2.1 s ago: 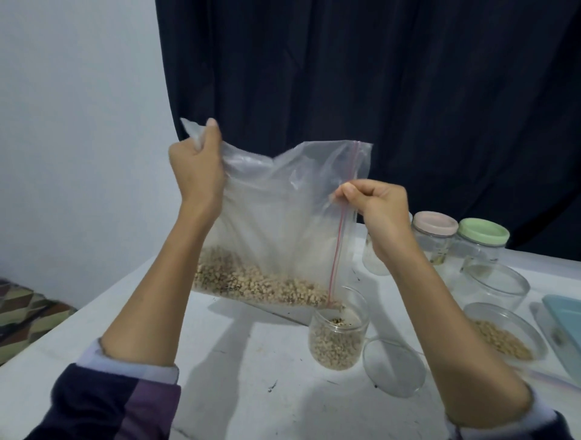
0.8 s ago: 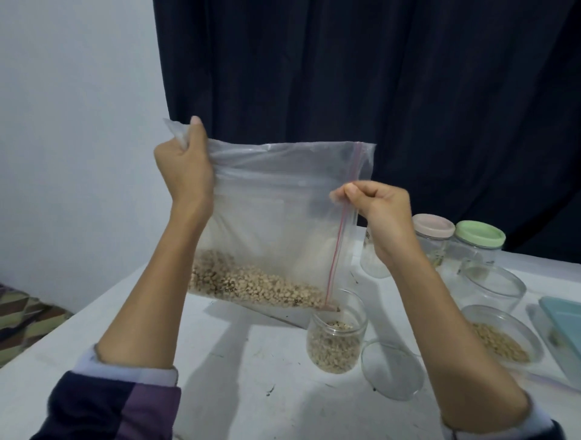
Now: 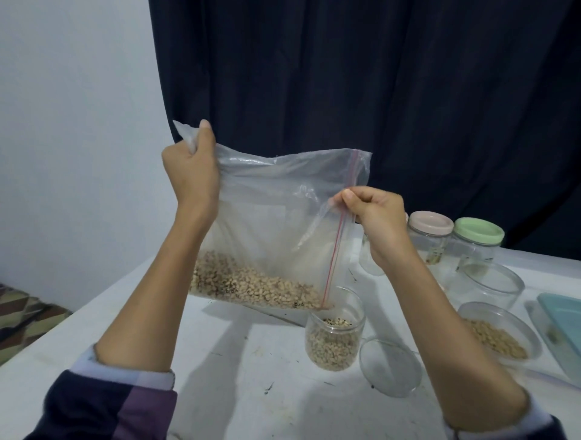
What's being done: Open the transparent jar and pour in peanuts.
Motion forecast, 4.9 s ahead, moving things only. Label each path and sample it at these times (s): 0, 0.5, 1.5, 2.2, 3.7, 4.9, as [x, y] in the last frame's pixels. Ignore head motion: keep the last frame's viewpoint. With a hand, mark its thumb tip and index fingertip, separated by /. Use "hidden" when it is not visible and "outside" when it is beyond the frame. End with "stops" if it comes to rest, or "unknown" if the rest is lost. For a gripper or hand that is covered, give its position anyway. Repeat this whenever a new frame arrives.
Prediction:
left hand: [207, 123]/[190, 160] [205, 120]/[189, 161] [204, 120]/[190, 162] [204, 118]/[195, 162] [205, 103]/[190, 146] [215, 106]/[200, 149]

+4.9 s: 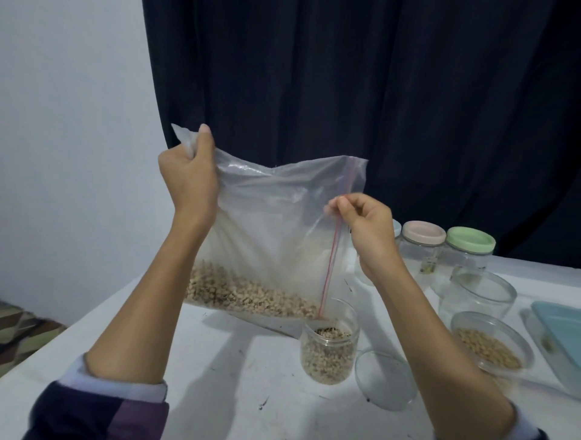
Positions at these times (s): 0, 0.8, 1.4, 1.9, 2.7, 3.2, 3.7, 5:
clear zip bag with red seal: [270, 236] [271, 239] [279, 238] [283, 238] [281, 235] [274, 235] stops
left hand: [207, 125]/[192, 166] [212, 128]/[194, 168] [216, 126]/[204, 168] [221, 124]/[212, 167] [219, 119]/[208, 161] [211, 117]/[199, 161] [221, 115]/[208, 160] [217, 111]/[204, 156]
right hand: [338, 200]/[328, 203] [339, 203]/[329, 206] [347, 204]/[336, 204] [350, 204]/[341, 203] [348, 201]/[338, 202] [342, 198]/[330, 199] [342, 195]/[331, 196] [336, 194]/[326, 196]

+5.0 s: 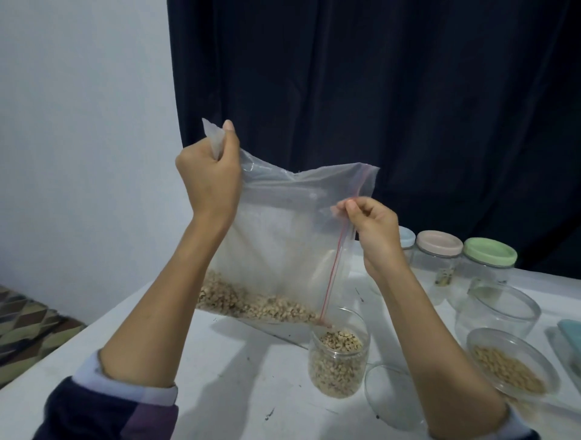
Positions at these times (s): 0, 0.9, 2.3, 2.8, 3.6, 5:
left hand: [228, 123]/[213, 166] [239, 119]/[227, 166] [246, 119]/[233, 162] [242, 118]/[231, 161] [241, 118]/[229, 160] [228, 124]/[219, 168]
right hand: [345, 203]/[335, 204] [357, 209]/[349, 208] [359, 208]/[349, 209] [361, 210]/[350, 212] [358, 209]/[348, 209] [349, 207]/[336, 210]

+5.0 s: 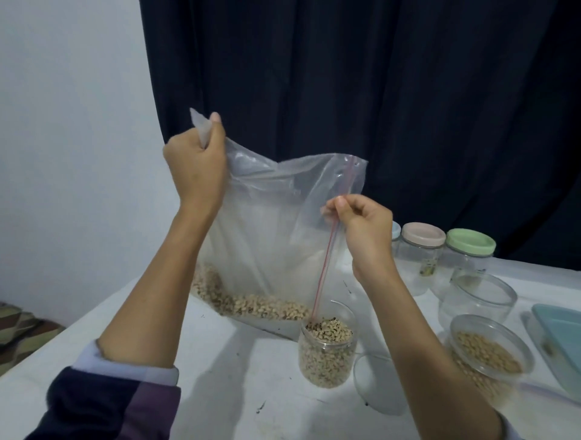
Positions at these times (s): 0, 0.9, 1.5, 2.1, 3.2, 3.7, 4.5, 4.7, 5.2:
clear zip bag with red seal: [271, 233] [271, 228] [274, 231] [278, 235] [283, 237] [281, 233] [276, 241] stops
left hand: [213, 114]/[205, 159] [209, 110]/[196, 153] [218, 112]/[207, 155] [227, 114]/[213, 156] [236, 117]/[218, 157] [233, 111]/[218, 153] [242, 120]/[225, 161] [244, 119]/[226, 160] [250, 115]/[233, 156]
right hand: [338, 199]/[325, 203] [346, 200]/[335, 203] [348, 202]/[337, 203] [348, 202]/[338, 204] [355, 207]/[345, 209] [358, 205]/[348, 207] [346, 209]/[336, 212] [348, 211]/[338, 214] [356, 209]/[345, 211]

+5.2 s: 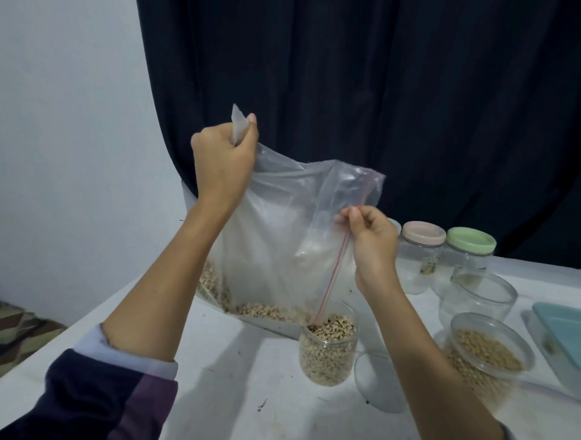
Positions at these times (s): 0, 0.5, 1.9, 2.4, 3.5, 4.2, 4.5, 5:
clear zip bag with red seal: [281, 239] [287, 235] [280, 234] [281, 225] [280, 216] stops
left hand: [250, 114]/[233, 155] [251, 111]/[234, 152] [210, 192]/[217, 138] [210, 181]/[215, 189] [197, 165]/[203, 178] [201, 158]/[207, 171] [198, 156]/[204, 169] [202, 160]/[207, 173]
right hand: [356, 208]/[345, 210] [363, 207]/[352, 208] [355, 207]/[344, 207] [364, 208]/[355, 208] [373, 209]/[364, 209] [373, 206]/[362, 207] [370, 210]/[360, 209] [372, 212]/[363, 212]

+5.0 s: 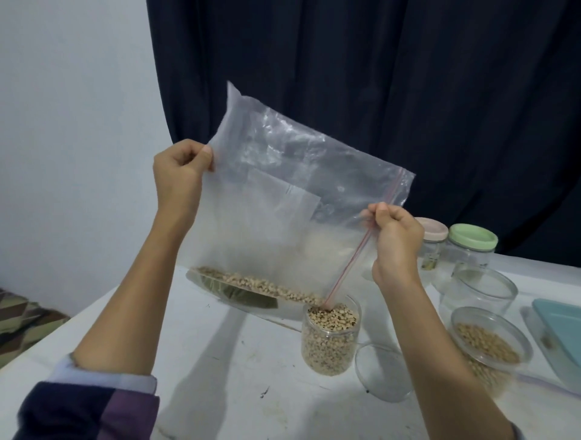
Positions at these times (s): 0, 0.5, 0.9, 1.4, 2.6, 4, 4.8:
clear zip bag with red seal: [288, 208] [286, 210] [287, 207] [288, 202] [292, 204] [320, 192] [338, 192]
left hand: [211, 151]/[216, 164] [208, 153]/[213, 166] [207, 144]/[213, 157] [208, 139]/[214, 153] [215, 132]/[222, 147] [260, 110]/[264, 128] [300, 100]/[304, 118]
right hand: [377, 205]/[368, 205] [377, 205]/[368, 205] [378, 204]/[368, 206] [379, 204]/[369, 204] [381, 205]/[372, 206] [409, 212]/[400, 210] [416, 221]/[409, 218]

